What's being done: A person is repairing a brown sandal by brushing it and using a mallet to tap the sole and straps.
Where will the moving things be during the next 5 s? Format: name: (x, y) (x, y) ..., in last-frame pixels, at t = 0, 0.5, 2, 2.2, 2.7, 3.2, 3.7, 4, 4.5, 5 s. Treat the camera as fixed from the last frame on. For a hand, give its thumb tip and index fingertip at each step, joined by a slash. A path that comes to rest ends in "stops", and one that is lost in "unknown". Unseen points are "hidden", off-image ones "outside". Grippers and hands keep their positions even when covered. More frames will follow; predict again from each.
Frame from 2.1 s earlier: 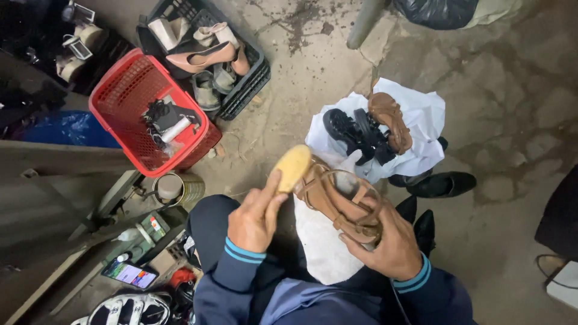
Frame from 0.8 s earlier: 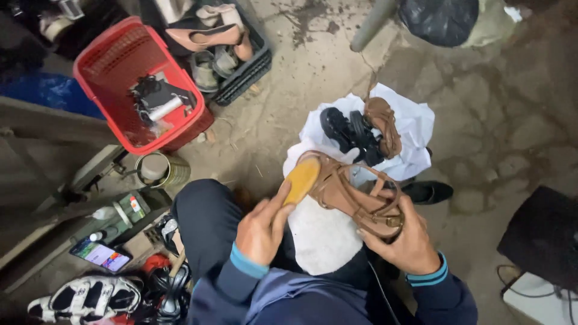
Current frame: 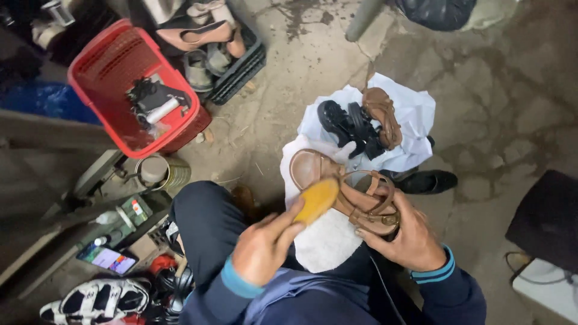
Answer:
yellow wooden shoe brush: (314, 202) (299, 159) (334, 203) (310, 177) (313, 181) (302, 165) (328, 185) (297, 161) stops
brown strappy block-heel sandal: (348, 191) (331, 179) (309, 165) (317, 166) (306, 163) (332, 166) (326, 155) (332, 163) (337, 165) (339, 163)
left hand: (300, 224)/(300, 195) (295, 192)/(301, 182) (308, 225)/(314, 203) (301, 210)/(304, 194) (302, 211)/(304, 193) (297, 195)/(296, 172) (313, 221)/(318, 207) (284, 194)/(286, 175) (282, 195)/(279, 171) (282, 194)/(279, 171)
right hand: (360, 232)/(375, 188) (328, 215)/(349, 181) (323, 206)/(339, 165) (314, 206)/(351, 151) (311, 204)/(355, 148) (348, 182)/(334, 176) (369, 175)/(344, 167) (370, 178)/(335, 178) (377, 184)/(342, 180) (380, 182)/(345, 177)

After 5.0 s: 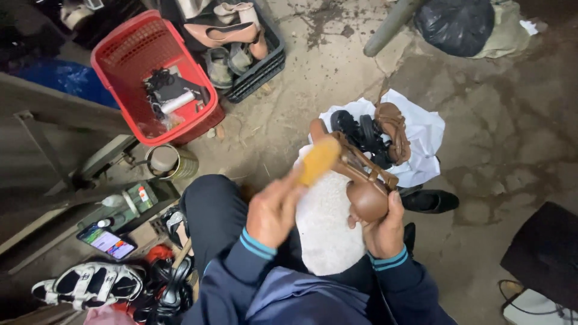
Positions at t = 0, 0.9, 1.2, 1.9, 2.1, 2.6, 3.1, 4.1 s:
yellow wooden shoe brush: (317, 162) (308, 166) (296, 183) (333, 203) (329, 204) (325, 215) (346, 216) (298, 167)
brown strappy block-heel sandal: (356, 170) (366, 194) (363, 194) (365, 216) (361, 212) (350, 204) (327, 195) (358, 189)
left hand: (302, 192)/(302, 170) (293, 185)/(294, 165) (276, 198)/(280, 181) (308, 225)/(309, 198) (303, 227)/(302, 199) (308, 239)/(310, 210) (313, 235)/(318, 219) (280, 191)/(274, 167)
right hand: (395, 192)/(360, 184) (400, 200)/(399, 184) (411, 205)/(408, 181) (373, 250)/(405, 208) (369, 249)/(401, 202) (348, 241)/(383, 200) (349, 233)/(375, 193) (367, 222)/(399, 191)

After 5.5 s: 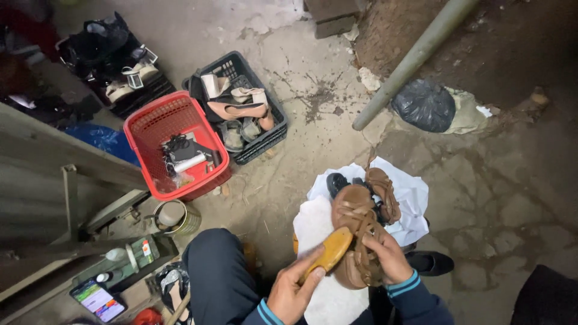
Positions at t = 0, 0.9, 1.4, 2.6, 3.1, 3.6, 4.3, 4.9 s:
yellow wooden shoe brush: (329, 253) (323, 246) (325, 257) (320, 252) (305, 251) (320, 250) (287, 228) (312, 220)
brown strappy block-heel sandal: (357, 235) (368, 222) (369, 225) (358, 253) (359, 247) (359, 248) (359, 249) (342, 258)
left hand: (320, 267)/(319, 246) (314, 266)/(311, 239) (316, 283)/(314, 256) (313, 278)/(316, 253) (296, 280)/(296, 253) (303, 269)/(302, 241) (281, 254)/(280, 229) (307, 248)/(299, 223)
right hand: (359, 235)/(352, 219) (367, 232)/(368, 219) (373, 233)/(374, 222) (384, 260)/(387, 237) (393, 258)/(391, 236) (395, 255)/(389, 235) (395, 251)/(390, 232) (365, 279)/(343, 274)

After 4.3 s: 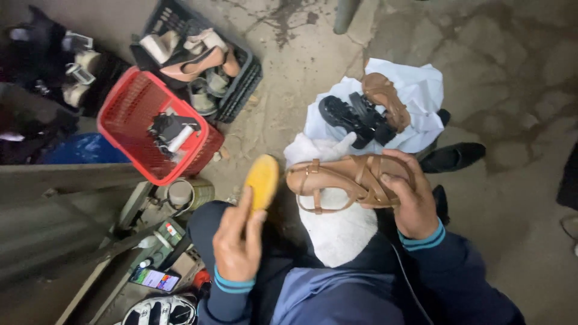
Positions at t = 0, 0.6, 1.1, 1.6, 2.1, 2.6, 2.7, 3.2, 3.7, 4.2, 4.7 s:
yellow wooden shoe brush: (261, 184) (288, 166) (300, 182) (322, 204) (311, 206) (316, 200) (337, 222) (293, 173) (265, 154) (269, 151) (274, 166)
brown strappy block-heel sandal: (349, 181) (339, 191) (329, 176) (323, 171) (321, 175) (319, 170) (320, 170) (326, 171) (324, 171) (326, 170) (337, 185)
left hand: (263, 212)/(252, 188) (289, 197)/(274, 174) (299, 208)/(289, 185) (310, 229)/(306, 200) (301, 233)/(297, 203) (307, 229)/(305, 203) (313, 237)/(314, 212) (292, 197)/(281, 175) (273, 181)/(260, 161) (273, 178)/(261, 157) (274, 192)/(268, 172)
right hand: (389, 172)/(382, 151) (366, 206)/(345, 206) (366, 194)/(344, 202) (366, 194)/(337, 202) (371, 206)/(352, 195) (346, 210)/(349, 175) (354, 211)/(351, 173) (342, 206)/(350, 176) (343, 207)/(348, 179) (343, 208)/(349, 175) (374, 219)/(365, 193)

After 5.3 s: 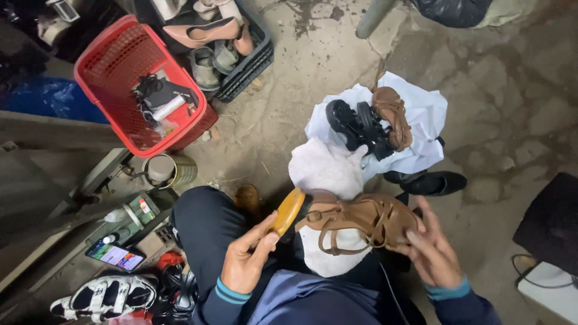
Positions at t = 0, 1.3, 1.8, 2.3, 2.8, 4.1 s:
yellow wooden shoe brush: (288, 214) (326, 220) (302, 189) (334, 203) (359, 216) (334, 217)
brown strappy block-heel sandal: (359, 222) (318, 201) (333, 194) (327, 191) (331, 179) (337, 179)
left hand: (273, 235)/(273, 213) (313, 245)/(306, 215) (301, 222)/(294, 197) (327, 231)/(319, 202) (346, 244)/(345, 212) (319, 236)/(320, 214)
right hand: (408, 235)/(411, 199) (348, 227)/(356, 198) (360, 211)/(362, 196) (357, 217)/(357, 187) (389, 185)/(350, 177) (391, 193)/(368, 175)

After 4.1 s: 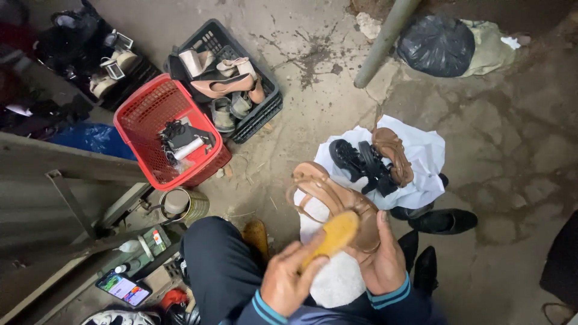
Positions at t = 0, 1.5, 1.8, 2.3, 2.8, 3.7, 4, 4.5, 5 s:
yellow wooden shoe brush: (332, 237) (311, 217) (289, 202) (296, 197) (299, 205) (287, 195) (302, 201) (281, 195) (284, 199)
brown strappy block-heel sandal: (335, 202) (340, 205) (340, 203) (336, 209) (333, 205) (328, 204) (328, 202) (336, 207) (361, 225)
left hand: (318, 254)/(320, 234) (300, 240)/(292, 217) (289, 230)/(281, 208) (288, 220)/(280, 197) (287, 223)/(283, 207) (278, 218)/(277, 192) (292, 227)/(288, 201) (279, 215)/(271, 194) (283, 223)/(276, 199)
right hand: (384, 213)/(364, 199) (362, 225)/(358, 206) (362, 222)/(358, 209) (358, 224)/(361, 208) (357, 223)/(361, 204) (346, 217)/(352, 192) (346, 218)/(352, 196) (358, 220)/(364, 202) (395, 236)/(392, 218)

